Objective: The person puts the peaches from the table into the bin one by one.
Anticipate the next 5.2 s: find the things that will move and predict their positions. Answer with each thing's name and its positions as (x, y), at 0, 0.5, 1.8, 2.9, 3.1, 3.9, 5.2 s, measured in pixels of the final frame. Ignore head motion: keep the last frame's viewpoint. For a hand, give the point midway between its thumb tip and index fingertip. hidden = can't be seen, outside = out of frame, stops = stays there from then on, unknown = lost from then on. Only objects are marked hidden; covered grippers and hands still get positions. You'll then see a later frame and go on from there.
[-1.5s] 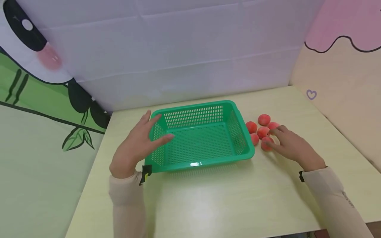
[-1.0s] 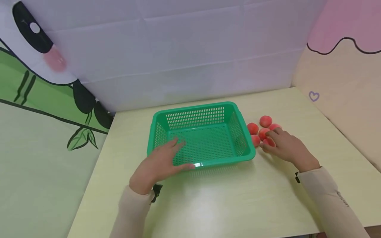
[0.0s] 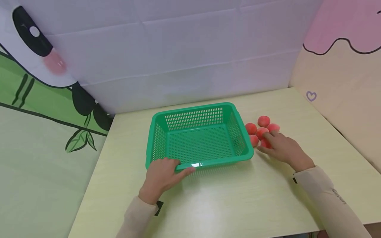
small red peach: (266, 143) (263, 146) (263, 148) (264, 138) (264, 138) (262, 136) (253, 131)
right hand: (255, 146) (252, 147) (254, 150) (256, 141) (255, 140) (252, 135) (244, 132)

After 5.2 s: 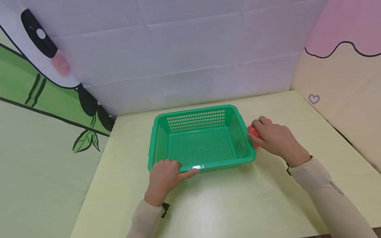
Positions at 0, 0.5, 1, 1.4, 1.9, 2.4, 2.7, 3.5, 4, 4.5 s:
small red peach: (255, 133) (252, 132) (247, 129) (244, 128) (244, 128) (239, 124) (231, 123) (218, 124) (209, 122) hidden
right hand: (247, 134) (243, 132) (240, 130) (237, 130) (235, 129) (235, 127) (228, 126) (214, 126) (205, 127) unknown

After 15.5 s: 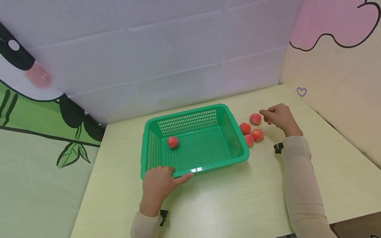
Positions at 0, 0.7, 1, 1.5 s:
small red peach: (269, 121) (263, 110) (259, 93) (230, 84)
right hand: (257, 116) (251, 105) (241, 97) (213, 90)

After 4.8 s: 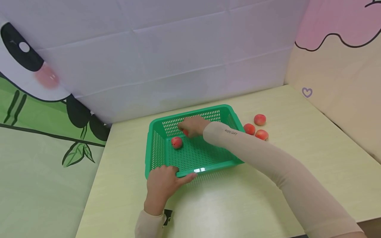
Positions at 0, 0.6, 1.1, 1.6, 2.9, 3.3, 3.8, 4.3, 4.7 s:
right hand: (181, 133) (178, 132) (180, 136) (180, 137) (180, 139) (180, 138) (182, 133) (189, 119) (225, 95)

